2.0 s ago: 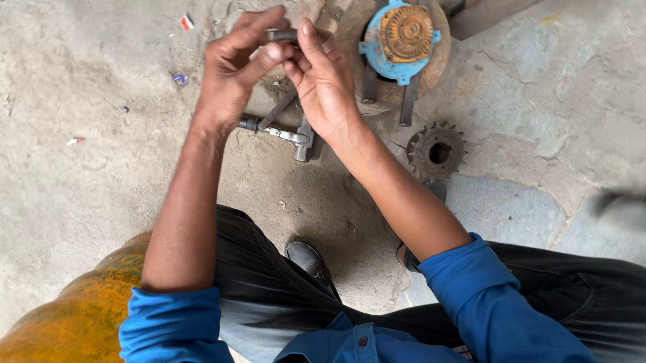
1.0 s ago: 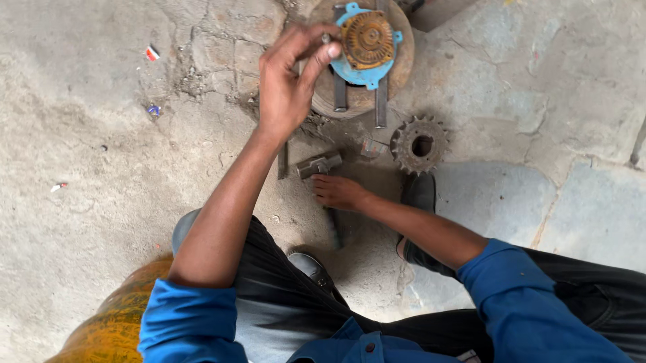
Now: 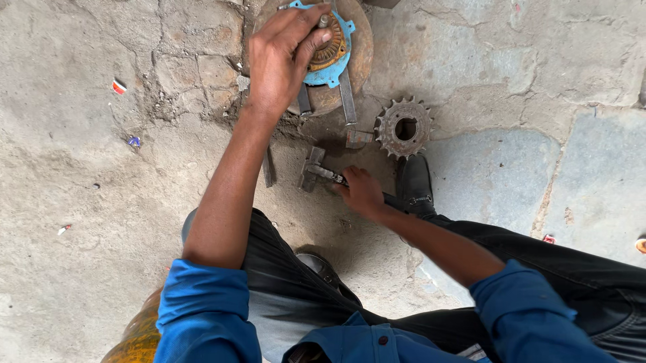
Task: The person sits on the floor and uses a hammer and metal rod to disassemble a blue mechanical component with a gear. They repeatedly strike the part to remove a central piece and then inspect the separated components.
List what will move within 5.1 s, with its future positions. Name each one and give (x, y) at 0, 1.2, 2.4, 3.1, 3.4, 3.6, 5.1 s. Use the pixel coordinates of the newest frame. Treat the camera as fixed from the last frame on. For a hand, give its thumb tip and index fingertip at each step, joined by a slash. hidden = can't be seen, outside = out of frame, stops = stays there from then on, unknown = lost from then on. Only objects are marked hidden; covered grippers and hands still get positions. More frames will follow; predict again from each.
hammer with black handle: (335, 177) outside (405, 7) (371, 41) outside (395, 33) (460, 143)
short metal punch rod: (323, 21) (319, 36) (324, 52) (325, 47) (326, 46) (319, 55) (306, 20)
left hand: (329, 35)/(325, 3) (321, 52)/(319, 36) (327, 67)/(326, 52) (327, 64)/(326, 55) (326, 65)/(327, 49) (326, 61)/(326, 46) (321, 29)/(308, 8)
right hand: (336, 187)/(348, 181) (401, 30)/(455, 42) (425, 62)/(456, 66) (393, 73)/(447, 75) (417, 40)/(457, 53) (419, 70)/(466, 76) (467, 160)/(510, 166)

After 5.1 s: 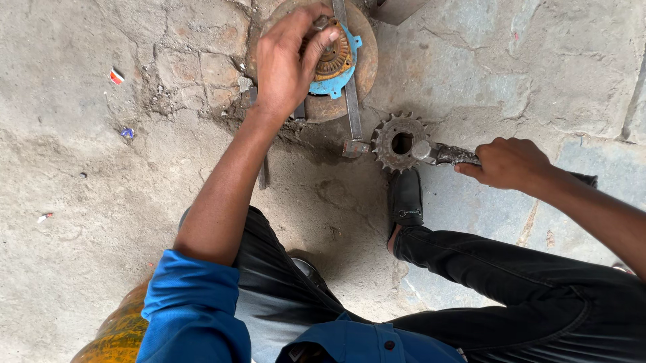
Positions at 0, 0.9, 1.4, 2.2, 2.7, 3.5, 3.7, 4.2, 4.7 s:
hammer with black handle: (452, 154) (448, 155) (446, 152) (441, 133) (395, 49) (412, 67) (442, 93) (475, 154) (472, 171)
short metal punch rod: (322, 23) (330, 26) (334, 30) (333, 36) (329, 33) (324, 28) (322, 27) (302, 21) (244, 48)
left hand: (335, 33)/(325, 13) (339, 40)/(337, 33) (338, 44)/(342, 27) (338, 49)/(341, 33) (337, 58)/(339, 41) (336, 63)/(344, 48) (323, 42)/(326, 35) (314, 28)/(306, 13) (247, 51)/(242, 43)
right hand: (458, 170)/(497, 179) (453, 171)/(491, 181) (453, 169)/(487, 181) (446, 150)/(474, 167) (406, 87)/(454, 96) (429, 99)/(460, 122) (452, 120)/(481, 143) (476, 165)/(506, 181) (471, 181)/(496, 182)

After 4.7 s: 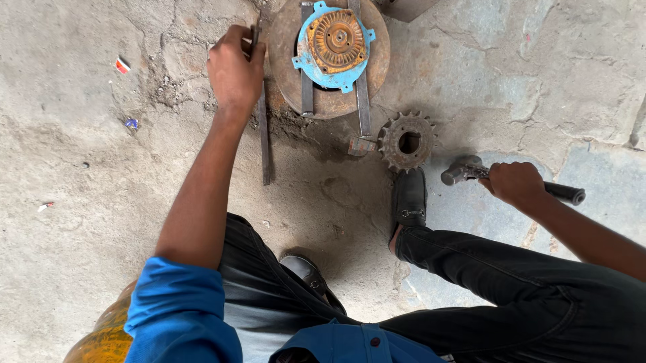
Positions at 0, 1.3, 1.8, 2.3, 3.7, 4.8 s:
hammer with black handle: (482, 174) (480, 190) (471, 195) (472, 207) (472, 207) outside
short metal punch rod: (252, 40) hidden hidden (244, 92) stops
blue motor rotor assembly with rusty gear: (334, 46) (347, 38) (353, 3) (303, 146) (295, 150) (254, 130)
left hand: (255, 43)/(250, 35) (360, 67)/outside (359, 50)/outside (330, 167)/(303, 102) (234, 115)/(275, 97) (189, 115)/(238, 87)
right hand: (481, 184)/(508, 186) (481, 198)/(503, 199) (477, 207)/(490, 203) (467, 159)/(461, 125) (635, 153)/(641, 134) outside/(602, 206)

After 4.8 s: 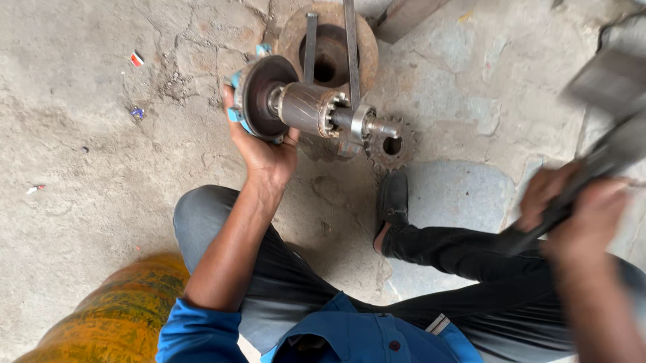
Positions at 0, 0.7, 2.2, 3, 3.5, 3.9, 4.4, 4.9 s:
hammer with black handle: (606, 141) (454, 200) (566, 230) (424, 182) (338, 202) (315, 207) (325, 204) (325, 204)
blue motor rotor assembly with rusty gear: (298, 106) (282, 113) (286, 112) (285, 105) (325, 139) (324, 148) (343, 155) (351, 219)
left hand: (221, 96)/(264, 81) (216, 109)/(263, 94) (210, 99)/(254, 83) (208, 96)/(237, 77) (307, 139)/(300, 88) (293, 141)/(302, 97) (322, 169)/(320, 100) (320, 261)/(358, 180)
right hand: (597, 187)/(552, 202) (463, 229)/(438, 240) (547, 257)/(466, 248) (419, 213)/(411, 233) (344, 218)/(361, 217) (321, 214)/(331, 196) (344, 217)/(361, 166) (364, 230)/(333, 204)

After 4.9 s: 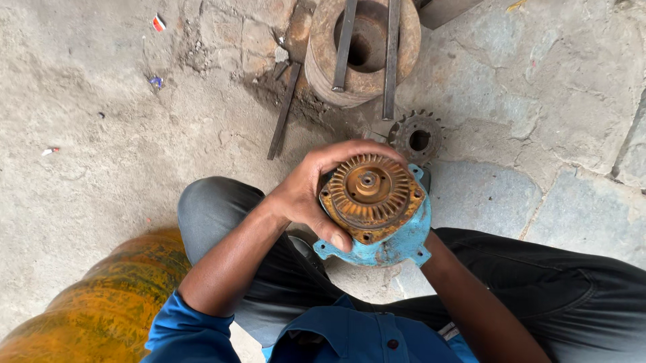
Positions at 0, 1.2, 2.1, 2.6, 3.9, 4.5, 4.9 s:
blue motor rotor assembly with rusty gear: (373, 207) (382, 163) (378, 166) (382, 154) (371, 170) (358, 168) (353, 175)
left hand: (341, 250)/(386, 166) (395, 204)/(385, 126) (388, 201)/(389, 134) (392, 193)/(384, 123) (347, 126)/(369, 114) (318, 121)/(338, 117) (315, 124)/(345, 120)
right hand: (385, 219)/(352, 188) (436, 163)/(432, 154) (394, 180)/(398, 162) (430, 188)/(440, 142) (405, 204)/(370, 215) (369, 223)/(387, 187) (392, 212)/(358, 213)

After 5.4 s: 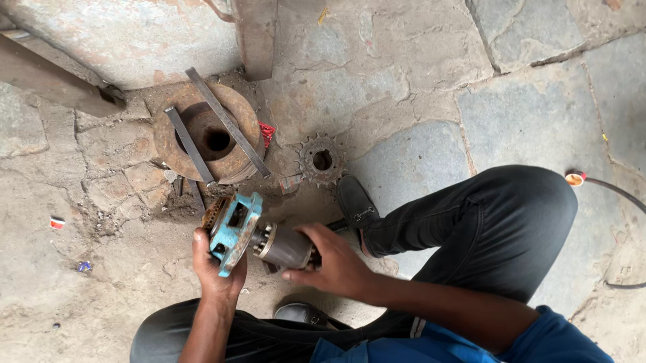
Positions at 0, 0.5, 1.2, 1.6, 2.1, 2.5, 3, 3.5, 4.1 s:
left hand: (194, 235)/(225, 208) (189, 242)/(224, 213) (206, 229)/(229, 202) (200, 227)/(225, 202) (193, 220)/(235, 197) (174, 228)/(220, 200) (173, 227)/(223, 196) (177, 225)/(231, 188) (208, 245)/(222, 190)
right hand: (288, 279)/(298, 229) (305, 250)/(294, 259) (285, 266)/(292, 220) (284, 272)/(296, 218) (301, 230)/(287, 266) (283, 270)/(292, 216) (289, 261)/(281, 242) (299, 231)/(279, 262) (291, 249)/(276, 254)

